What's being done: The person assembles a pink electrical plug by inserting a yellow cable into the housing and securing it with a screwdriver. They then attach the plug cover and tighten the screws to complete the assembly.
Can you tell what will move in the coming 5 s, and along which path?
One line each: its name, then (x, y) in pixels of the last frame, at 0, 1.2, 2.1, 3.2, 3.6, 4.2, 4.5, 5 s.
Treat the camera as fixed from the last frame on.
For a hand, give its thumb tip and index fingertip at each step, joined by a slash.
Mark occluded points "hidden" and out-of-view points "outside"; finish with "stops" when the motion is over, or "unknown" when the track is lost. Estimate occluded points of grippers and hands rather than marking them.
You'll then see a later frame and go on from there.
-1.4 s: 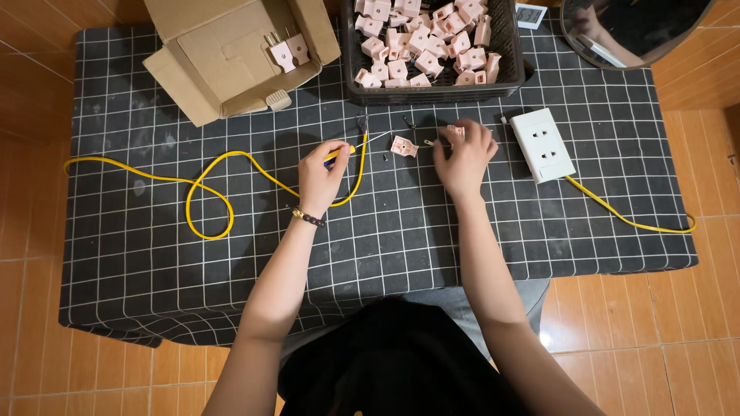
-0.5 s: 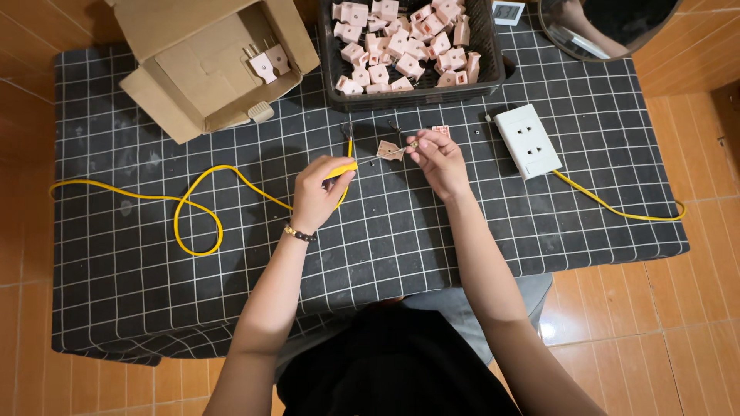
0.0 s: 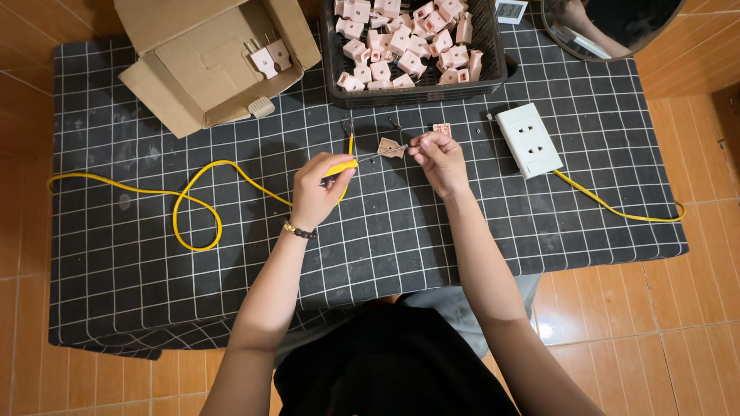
yellow-handled screwdriver: (351, 164) (356, 166) (347, 165) (347, 172) (293, 148) stops
left hand: (352, 169)/(352, 158) (352, 170)/(356, 161) (339, 155)/(345, 154) (341, 157)/(347, 168) (303, 141)/(296, 139) (346, 171)/(355, 147) (370, 177)/(386, 159) (373, 176)/(387, 161)
right hand: (420, 132)/(416, 129) (414, 142)/(406, 139) (402, 145)/(397, 143) (399, 144)/(394, 141) (405, 138)/(402, 134) (407, 137)/(404, 134) (405, 138)/(401, 136) (400, 143)/(396, 142)

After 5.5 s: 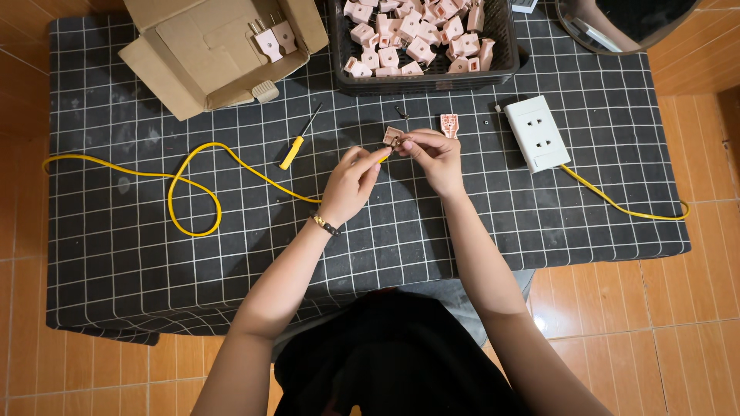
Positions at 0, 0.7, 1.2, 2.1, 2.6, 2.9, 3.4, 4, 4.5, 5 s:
yellow-handled screwdriver: (299, 140) (299, 140) (299, 140) (350, 147) (361, 153) (357, 154) (347, 155) stops
left hand: (375, 163)/(391, 148) (375, 164)/(388, 151) (368, 154)/(375, 142) (345, 152)/(343, 140) (363, 154)/(360, 143) (361, 159)/(359, 150) (349, 157)/(352, 149) (347, 158)/(350, 149) stops
right hand: (400, 140)/(398, 134) (400, 142)/(399, 137) (412, 130)/(407, 126) (419, 125)/(415, 122) (410, 132)/(405, 129) (409, 136)/(404, 131) (408, 136)/(405, 131) (403, 138)/(404, 134) stops

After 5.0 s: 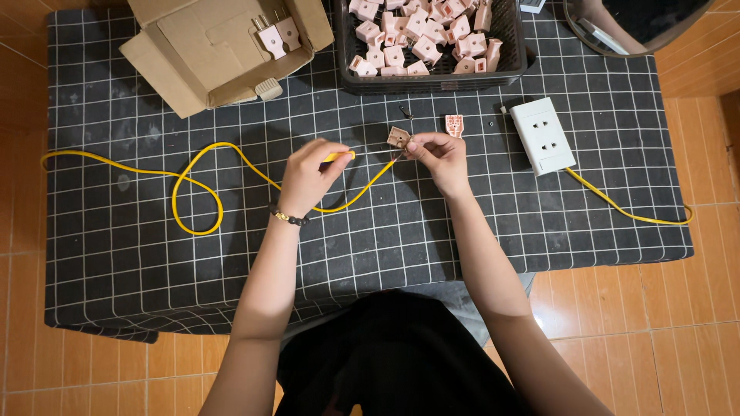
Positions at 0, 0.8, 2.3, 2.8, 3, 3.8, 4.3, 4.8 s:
yellow-handled screwdriver: (349, 155) (352, 159) (375, 189) (371, 184) (368, 178) (354, 153) (353, 152) (352, 145)
small metal plug pin: (406, 112) (406, 112) hidden (452, 105) (433, 114) (421, 126) (412, 131) (409, 132)
left hand: (350, 155)/(350, 150) (343, 153)/(348, 131) (386, 187)/(386, 178) (379, 186)/(383, 168) (379, 179)/(382, 152) (360, 158)/(355, 145) (355, 156)/(358, 145) (349, 151)/(356, 139)
right hand: (405, 141)/(406, 137) (406, 138)/(408, 134) (405, 113)/(412, 103) (456, 100)/(454, 99) (437, 102)/(428, 97) (420, 122)/(413, 118) (417, 127)/(410, 121) (414, 127)/(410, 121)

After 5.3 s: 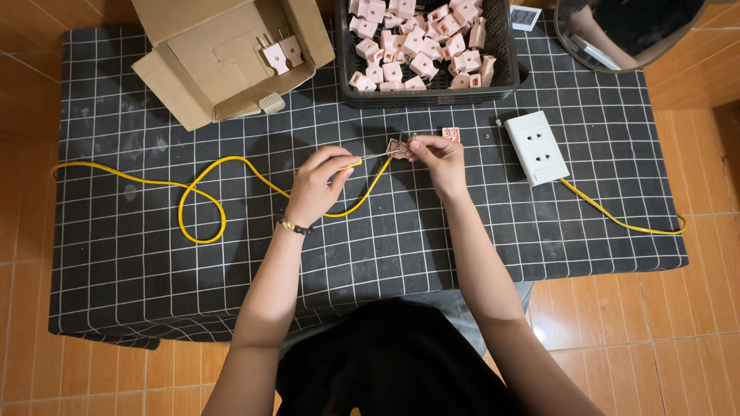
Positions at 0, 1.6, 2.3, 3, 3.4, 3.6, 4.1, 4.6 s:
yellow-handled screwdriver: (355, 163) (321, 156) (322, 159) (368, 152) stops
small metal plug pin: (407, 146) (422, 138) (427, 137) (428, 135) (421, 142) (421, 145) stops
left hand: (350, 166)/(359, 160) outside/(522, 396) (318, 165)/(315, 144) (369, 155)/(373, 144) (366, 161)/(370, 149) (364, 162)/(369, 151) (357, 159)/(366, 153) (357, 157)/(364, 149)
right hand: (409, 140)/(409, 135) (420, 132)/(419, 130) (428, 127)/(428, 121) (432, 126)/(430, 119) (427, 132)/(425, 126) (427, 133)/(425, 127) (419, 137)/(419, 132) (416, 139)/(417, 133)

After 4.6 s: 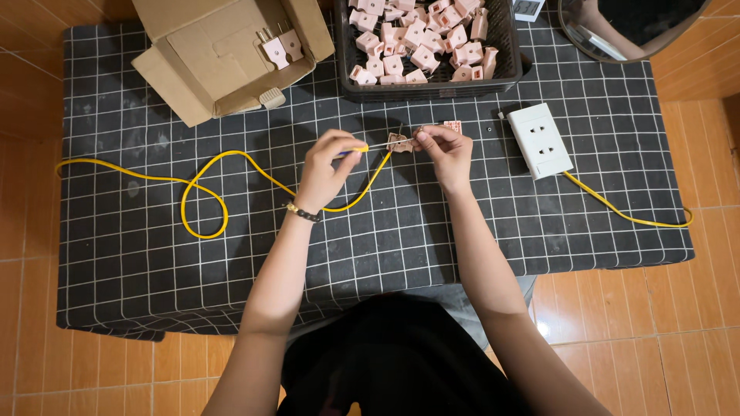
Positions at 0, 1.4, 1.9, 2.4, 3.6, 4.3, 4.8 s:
yellow-handled screwdriver: (363, 148) (329, 145) stops
small metal plug pin: (415, 138) (439, 129) (437, 129) (437, 130) (433, 126) (430, 121) (431, 120)
left hand: (356, 149)/(363, 141) outside/(527, 389) outside/(559, 402) outside unknown
right hand: (416, 130)/(416, 125) (437, 121)/(436, 117) (433, 117)/(432, 114) (434, 122)/(434, 118) (433, 123)/(432, 121) (431, 121)/(430, 118) (430, 118)/(430, 115)

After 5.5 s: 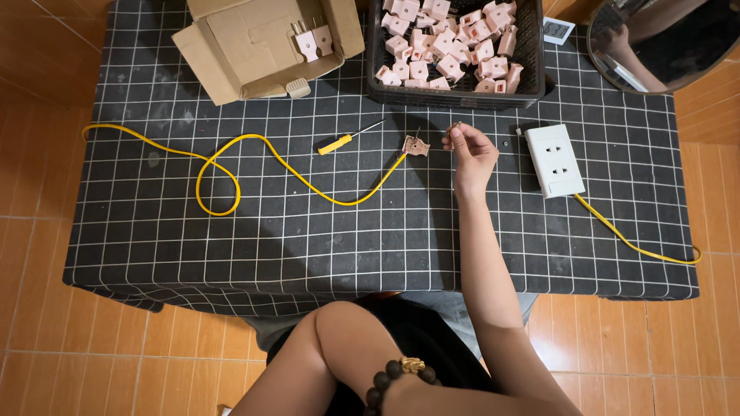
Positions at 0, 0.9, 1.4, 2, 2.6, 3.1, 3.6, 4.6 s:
yellow-handled screwdriver: (346, 139) (346, 139) (346, 139) (346, 139) (346, 139) (353, 136) (370, 159) (371, 155)
small metal plug pin: (453, 127) (457, 130) (457, 130) (453, 131) (459, 131) (455, 133) (434, 146) (428, 149)
left hand: (472, 405)/(405, 376) (512, 335)/(610, 374) (376, 287)/(360, 293) (249, 303)/(249, 312) (341, 342)/(322, 351) (339, 143)/(344, 128) (372, 161)/(371, 153) (370, 160)/(370, 152)
right hand: (453, 129)/(453, 126) (456, 129)/(457, 125) (457, 126)/(456, 123) (453, 131)/(452, 128) (459, 130)/(459, 125) (457, 127)/(458, 121) (437, 140)/(437, 134) (431, 143)/(431, 139)

